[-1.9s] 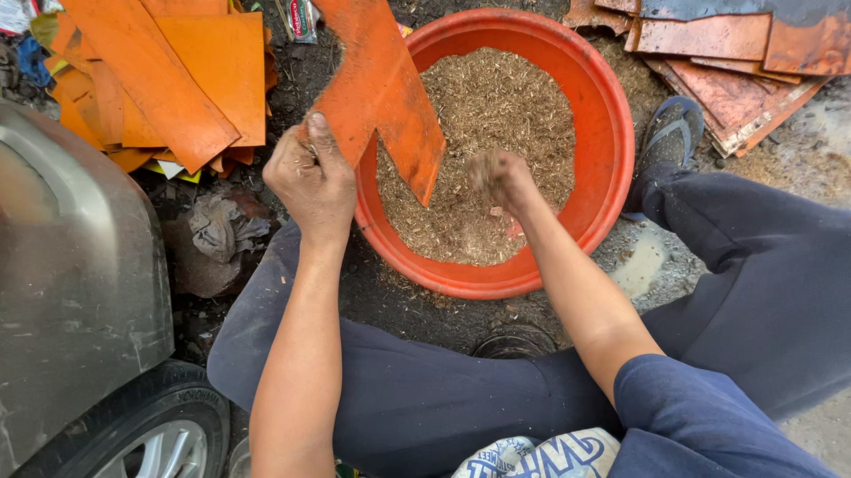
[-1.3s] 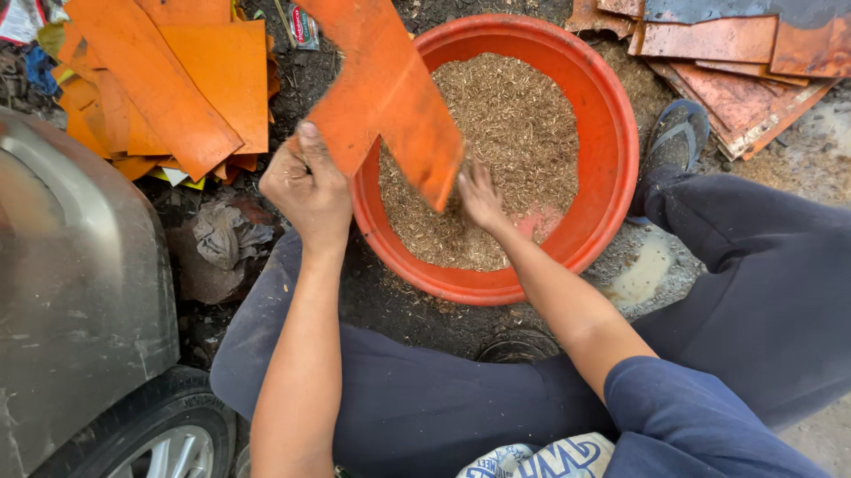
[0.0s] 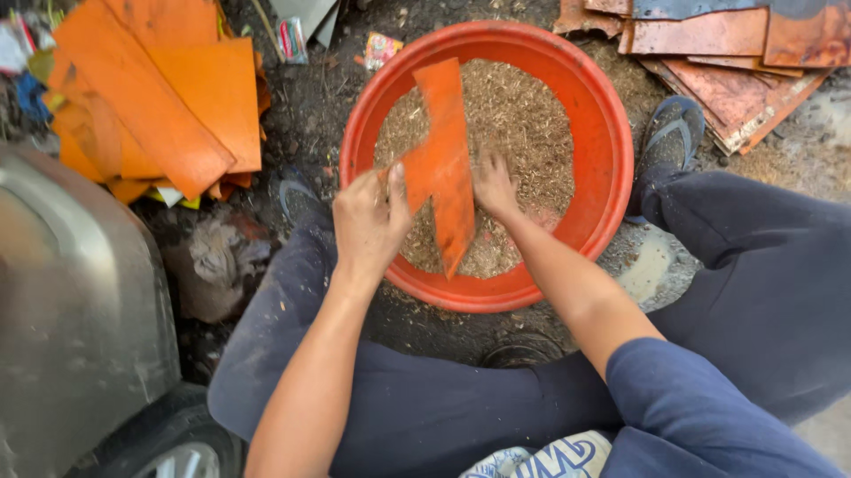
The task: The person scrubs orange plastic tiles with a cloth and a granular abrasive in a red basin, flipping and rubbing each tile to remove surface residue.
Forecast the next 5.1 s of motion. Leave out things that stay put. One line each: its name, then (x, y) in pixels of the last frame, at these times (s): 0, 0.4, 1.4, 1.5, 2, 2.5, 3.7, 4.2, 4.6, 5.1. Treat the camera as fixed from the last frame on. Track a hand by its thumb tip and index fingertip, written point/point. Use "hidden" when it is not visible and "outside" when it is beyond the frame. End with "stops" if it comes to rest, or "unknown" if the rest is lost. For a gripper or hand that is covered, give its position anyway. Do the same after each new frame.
notched orange plastic tile: (439, 162) (401, 165) (368, 123) (363, 123) (354, 118) (360, 97) (371, 117) (380, 124) (389, 166) (403, 218)
left hand: (396, 164)/(389, 181) (363, 156)/(360, 183) (315, 131)/(329, 157) (315, 132)/(327, 154) (313, 139)/(331, 154) (312, 128)/(330, 164) (318, 121)/(326, 155) (333, 138)/(337, 178) (355, 140)/(353, 167) (377, 154)/(362, 144)
right hand: (464, 162)/(481, 138) (466, 212)/(465, 199) (473, 228)/(469, 221) (469, 190)/(466, 185) (409, 174)/(417, 142) (416, 163)/(415, 138) (459, 157)/(453, 139) (435, 152)/(443, 136) (475, 263)/(489, 222) (471, 203)/(472, 201)

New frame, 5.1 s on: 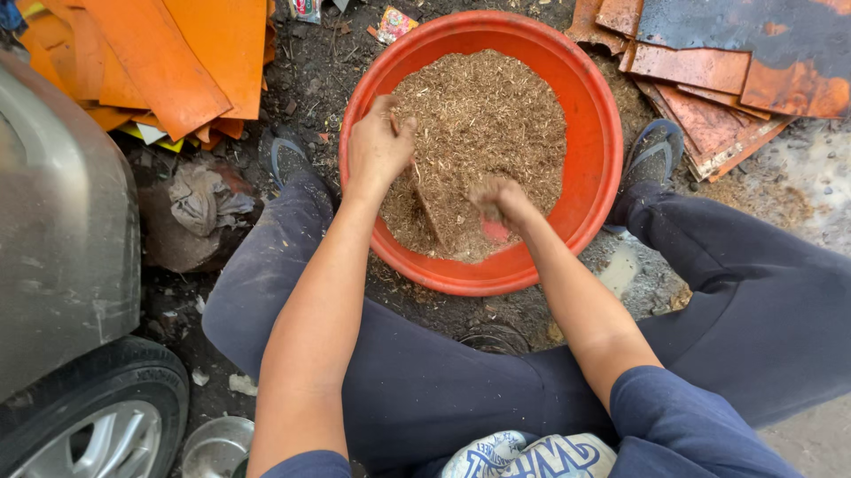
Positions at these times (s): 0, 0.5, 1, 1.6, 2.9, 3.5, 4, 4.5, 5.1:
notched orange plastic tile: (423, 193) (432, 160) (427, 194) (487, 162) (434, 163) (431, 163) (433, 159) (438, 138) (424, 141)
left hand: (412, 124)/(397, 113) (438, 132)/(428, 136) (439, 129)/(406, 112) (427, 155)/(447, 134) (438, 242)/(443, 229) (441, 231)/(443, 219) (430, 225)/(429, 202) (405, 156)/(426, 158) (402, 165)/(414, 168)
right hand: (478, 196)/(478, 195) (418, 188)/(424, 171) (470, 252)/(470, 236) (549, 160)/(565, 141) (448, 167)/(455, 159) (448, 171)/(453, 159) (443, 176)/(451, 158) (440, 168)/(439, 159) (426, 165)/(429, 151)

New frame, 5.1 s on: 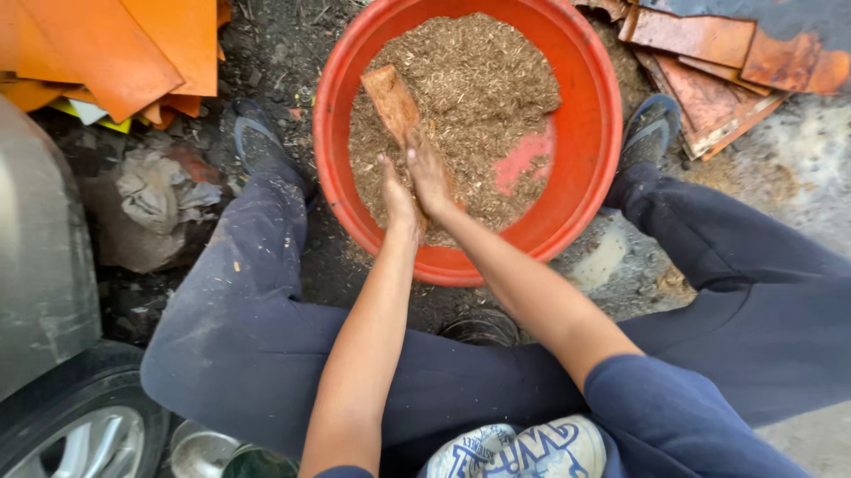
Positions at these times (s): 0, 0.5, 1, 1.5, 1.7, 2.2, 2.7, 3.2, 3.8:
notched orange plastic tile: (402, 122) (426, 142) (413, 142) (414, 132) (425, 160) (427, 139) (410, 128) (409, 130) (423, 160)
left hand: (378, 152)/(393, 152) (382, 169)/(393, 160) (357, 144)/(362, 148) (366, 139)/(372, 142) (375, 139)/(374, 139) (379, 138)/(378, 137) (385, 125)/(387, 119) (389, 125)/(383, 117) (394, 151)/(384, 147)
right hand: (405, 150)/(408, 132) (489, 204)/(500, 191) (459, 182)/(458, 168) (450, 179)/(459, 157) (464, 183)/(464, 171) (446, 131)/(481, 113) (413, 98)/(425, 77) (433, 123)/(435, 102) (518, 123)/(532, 85)

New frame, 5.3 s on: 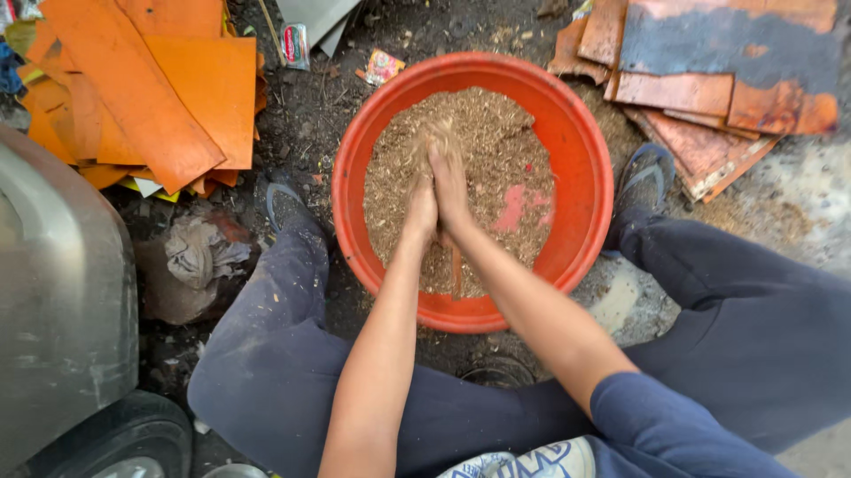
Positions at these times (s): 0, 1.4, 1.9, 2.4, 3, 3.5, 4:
notched orange plastic tile: (449, 246) (428, 201) (433, 180) (424, 204) (430, 220) (432, 216) (431, 211)
left hand: (430, 159)/(439, 154) (422, 179)/(426, 159) (408, 170)/(421, 166) (399, 180)/(380, 188) (409, 199)/(398, 209) (417, 189)/(404, 196) (414, 192)/(402, 194)
right hand: (439, 138)/(440, 117) (437, 176)/(435, 152) (429, 198)/(429, 173) (490, 235)/(502, 211) (450, 190)/(450, 168) (446, 169)/(457, 154) (452, 175)/(461, 157)

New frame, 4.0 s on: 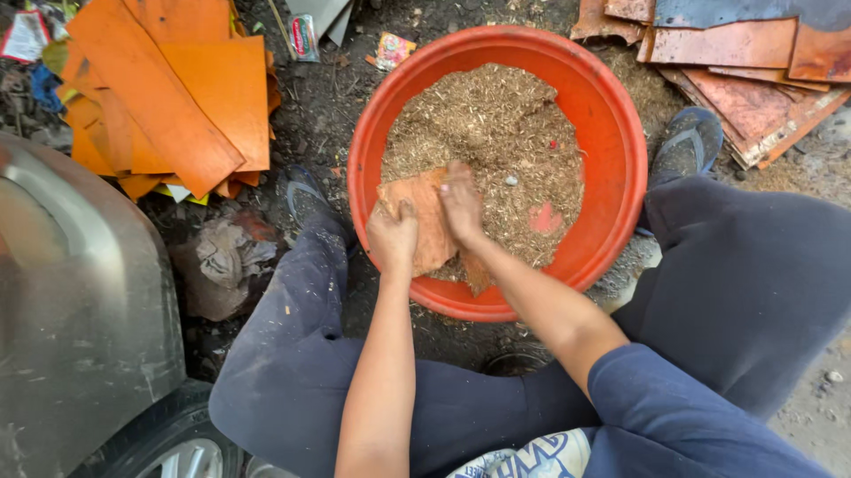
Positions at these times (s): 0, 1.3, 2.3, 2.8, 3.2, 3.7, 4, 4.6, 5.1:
notched orange plastic tile: (428, 219) (429, 226) (429, 214) (392, 203) (407, 185) (405, 179) (397, 173) (375, 165) (376, 208)
left hand: (409, 202)/(398, 204) (412, 199)/(402, 201) (398, 194)/(393, 184) (357, 184)/(350, 181) (379, 182)/(388, 194) (368, 190)/(372, 191) (355, 188)/(359, 187) (337, 188)/(337, 179) (321, 181)/(328, 195)
right hand: (451, 177)/(461, 156) (463, 137)/(468, 115) (484, 141)/(483, 137) (486, 257)/(497, 226) (439, 166)/(452, 150) (412, 174)/(425, 146) (411, 180)/(415, 168) (379, 201)/(384, 160) (468, 243)/(503, 209)

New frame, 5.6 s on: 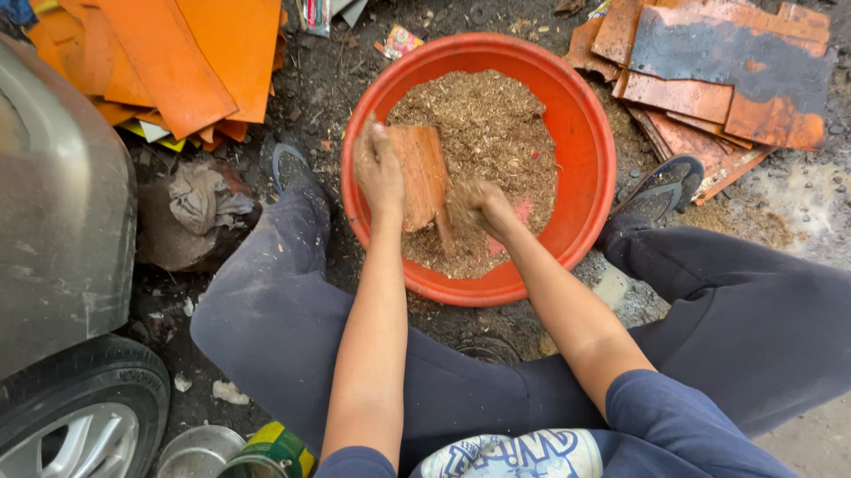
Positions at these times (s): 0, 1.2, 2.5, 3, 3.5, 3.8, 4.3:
notched orange plastic tile: (418, 177) (439, 182) (449, 211) (448, 213) (466, 200) (483, 175) (451, 156)
left hand: (377, 128)/(374, 119) (412, 138)/(421, 127) (451, 218)/(455, 203) (443, 225)/(445, 196) (446, 212)/(447, 202) (440, 194)/(453, 179) (424, 161)/(416, 155)
right hand: (467, 209)/(460, 195) (449, 181)/(454, 169) (432, 147)/(422, 146) (434, 153)/(427, 150) (509, 167)/(526, 146) (468, 241)/(499, 208) (521, 190)/(507, 164)

